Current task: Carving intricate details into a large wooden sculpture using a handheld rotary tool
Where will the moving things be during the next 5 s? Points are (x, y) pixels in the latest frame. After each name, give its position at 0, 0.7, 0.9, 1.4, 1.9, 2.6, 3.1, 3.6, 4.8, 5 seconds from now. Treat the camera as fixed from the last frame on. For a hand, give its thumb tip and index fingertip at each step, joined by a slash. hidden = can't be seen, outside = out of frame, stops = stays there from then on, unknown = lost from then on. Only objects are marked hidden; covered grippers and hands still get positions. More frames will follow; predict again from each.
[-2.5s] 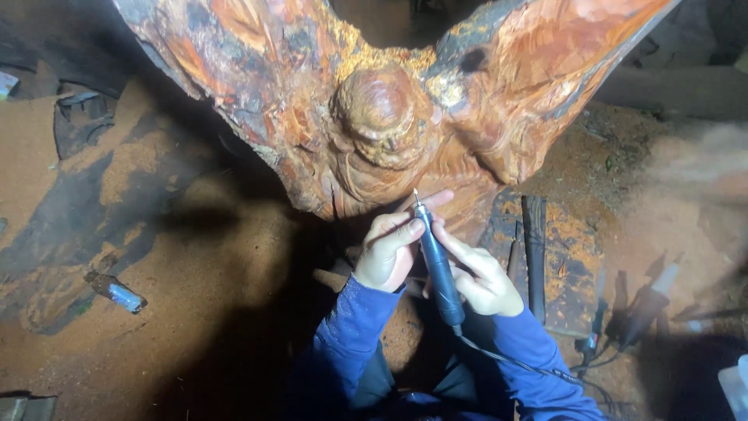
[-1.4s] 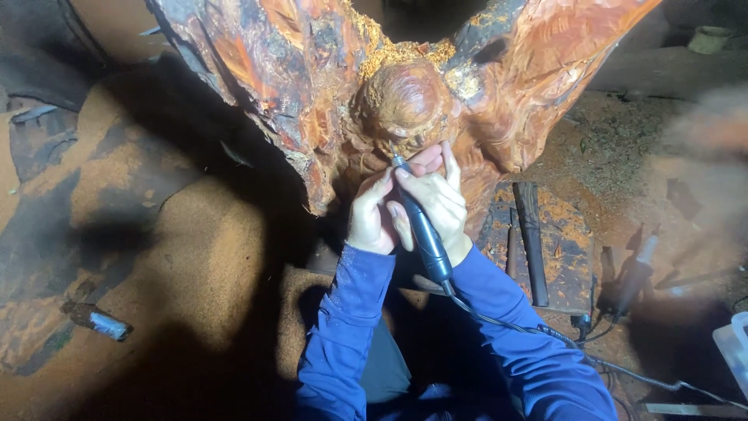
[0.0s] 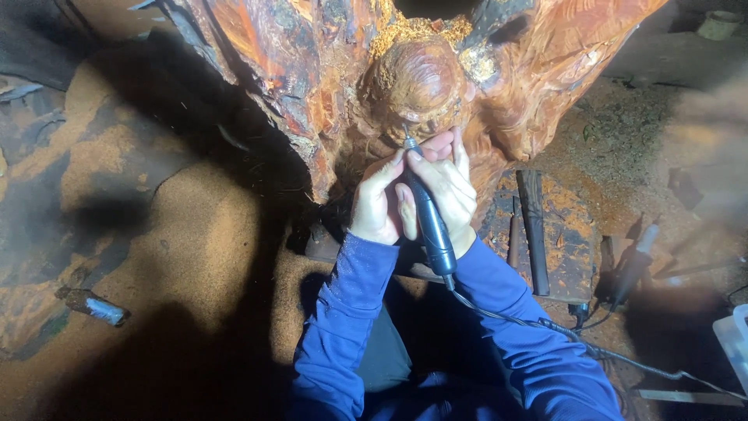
dark blue corded rotary carving tool: (429, 215) (442, 214) (447, 211) (456, 211) (465, 208) (475, 205) (474, 196) (477, 195) (444, 220) (440, 210)
left hand: (406, 146)/(429, 136) (419, 149)/(441, 140) (423, 150)/(445, 141) (421, 144)/(449, 135) (431, 141)/(455, 134) (437, 151)/(454, 130) (435, 145)/(456, 130) (439, 138)/(463, 135) (431, 190)/(460, 193) (429, 189)/(456, 179)
right hand: (403, 188)/(410, 154) (412, 188)/(421, 154) (418, 189)/(424, 155) (419, 193)/(425, 154) (428, 189)/(432, 152) (441, 195)/(445, 154) (439, 186)/(442, 149) (443, 183)/(446, 147) (438, 243)/(455, 199) (434, 235)/(451, 192)

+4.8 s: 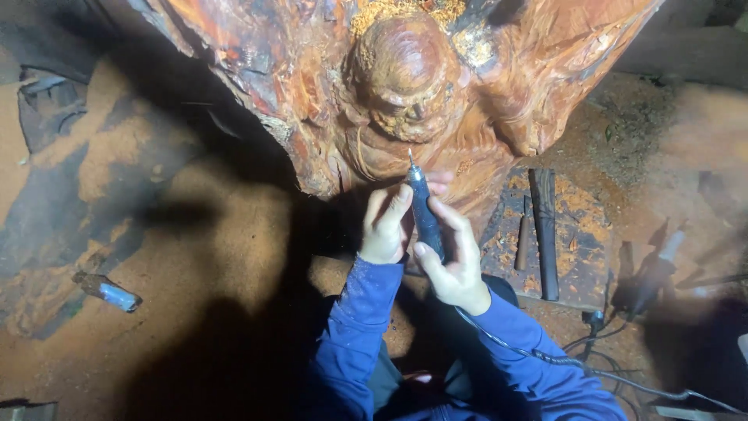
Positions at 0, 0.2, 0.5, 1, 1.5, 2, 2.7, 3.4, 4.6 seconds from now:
dark blue corded rotary carving tool: (425, 218) (422, 207) (411, 189) (402, 180) (403, 181) (411, 182) (411, 181) (409, 192) (481, 249)
left hand: (410, 185)/(443, 189) (406, 183)/(439, 174) (393, 171)/(430, 164) (383, 164)/(417, 157) (385, 166)/(417, 158) (400, 166)/(426, 154) (397, 164)/(427, 156) (393, 172)/(421, 167) (461, 230)/(465, 232)
right hand: (421, 242)/(438, 196) (417, 233)/(435, 189) (408, 218)/(419, 176) (400, 208)/(413, 169) (401, 210)/(417, 172) (408, 209)/(427, 171) (406, 206)/(425, 168) (405, 220)/(421, 180) (460, 266)/(482, 239)

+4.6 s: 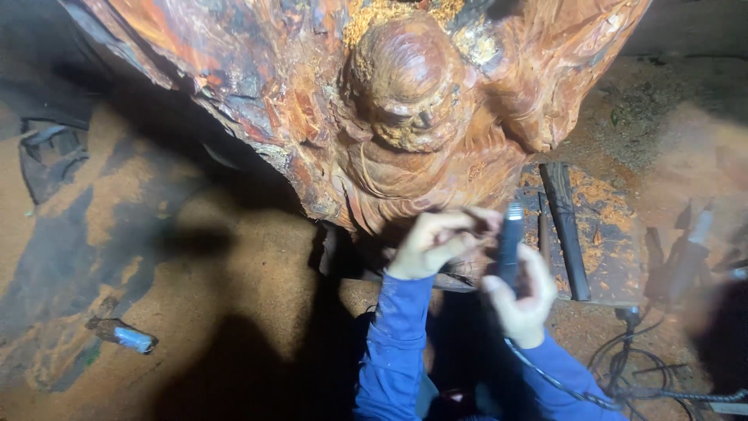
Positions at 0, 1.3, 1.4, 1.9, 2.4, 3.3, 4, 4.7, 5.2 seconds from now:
dark blue corded rotary carving tool: (508, 255) (526, 218) (520, 197) (499, 148) (504, 141) (516, 134) (513, 133) (500, 139) (497, 139)
left hand: (490, 239)/(494, 240) (521, 211)/(517, 196) (526, 175)/(527, 177) (475, 132)/(486, 113) (482, 124)/(494, 113) (494, 116)/(514, 114) (497, 108)/(518, 110) (480, 124)/(500, 114) (481, 125)/(493, 111)
right hand: (488, 276)/(508, 244) (518, 229)/(532, 193) (506, 212)/(517, 175) (497, 164)/(488, 140) (500, 160)/(493, 132) (515, 151)/(506, 120) (508, 150)/(502, 118) (500, 156)/(488, 130) (499, 157)/(487, 130)

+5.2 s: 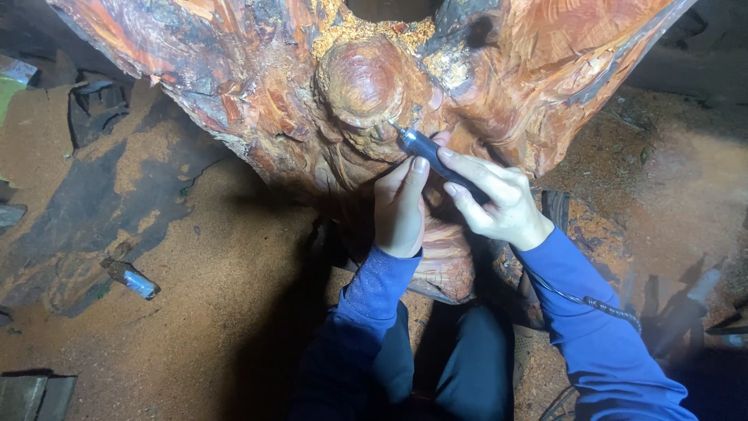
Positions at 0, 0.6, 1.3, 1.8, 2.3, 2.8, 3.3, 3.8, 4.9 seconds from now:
dark blue corded rotary carving tool: (445, 166) (426, 225) (376, 202) (384, 214) (419, 239) (389, 221) (378, 217) (381, 219) (393, 215)
left hand: (428, 150)/(445, 139) (412, 200)/(427, 192) (365, 170)/(374, 197) (380, 185)/(381, 209) (381, 192)/(409, 188) (366, 174)/(392, 168) (357, 166)/(384, 165) (358, 168)/(387, 166) (364, 162)/(393, 151)
right hand: (448, 183)/(438, 155) (430, 242)/(433, 205) (377, 212)/(391, 181) (384, 228)/(403, 197) (399, 258)/(416, 237) (367, 229)/(377, 191) (359, 222)/(365, 188) (363, 225)/(367, 191) (359, 203)/(361, 166)

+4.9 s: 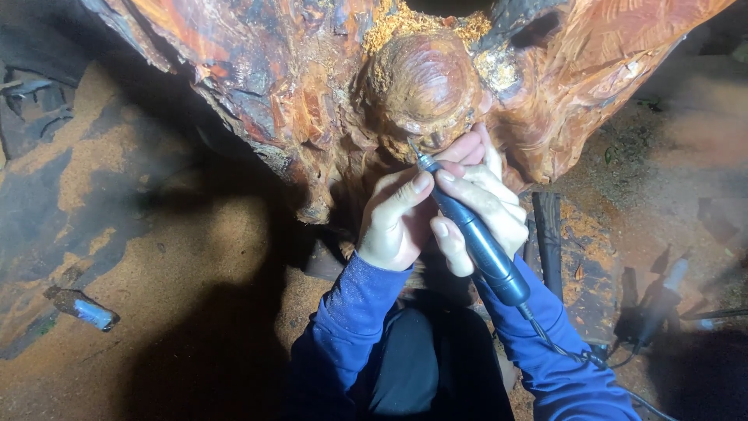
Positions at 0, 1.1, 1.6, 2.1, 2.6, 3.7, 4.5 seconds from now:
dark blue corded rotary carving tool: (473, 233) (483, 235) (490, 233) (492, 234) (494, 235) (524, 238) (502, 230)
left hand: (430, 172)/(462, 158) (431, 182)/(470, 158) (439, 177)/(472, 156) (442, 176)/(475, 163) (450, 177)/(479, 162) (439, 171)/(463, 129) (430, 167)/(454, 141)
right hand: (434, 221)/(438, 178) (448, 224)/(448, 178) (454, 219)/(455, 175) (456, 220)/(457, 176) (460, 222)/(465, 176) (447, 221)/(452, 181) (434, 200)/(432, 163)

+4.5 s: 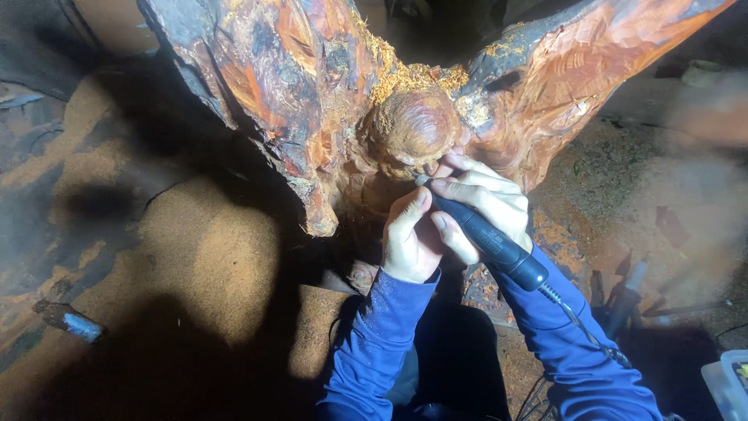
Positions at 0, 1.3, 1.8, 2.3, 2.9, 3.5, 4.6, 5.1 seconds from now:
dark blue corded rotary carving tool: (486, 236) (493, 232) (499, 227) (500, 232) (394, 253) (373, 216) stops
left hand: (429, 187)/(447, 165) (433, 177)/(447, 166) (434, 173)/(448, 170) (438, 177)/(461, 150) (426, 220)/(418, 212) (399, 189)/(397, 190) (405, 188)/(400, 185) (407, 191)/(400, 189)
right hand: (434, 213)/(432, 185) (435, 208)/(433, 182) (442, 207)/(438, 181) (445, 210)/(440, 180) (379, 284)/(416, 227) (346, 236)/(394, 196) (346, 236)/(396, 194) (347, 242)/(393, 199)

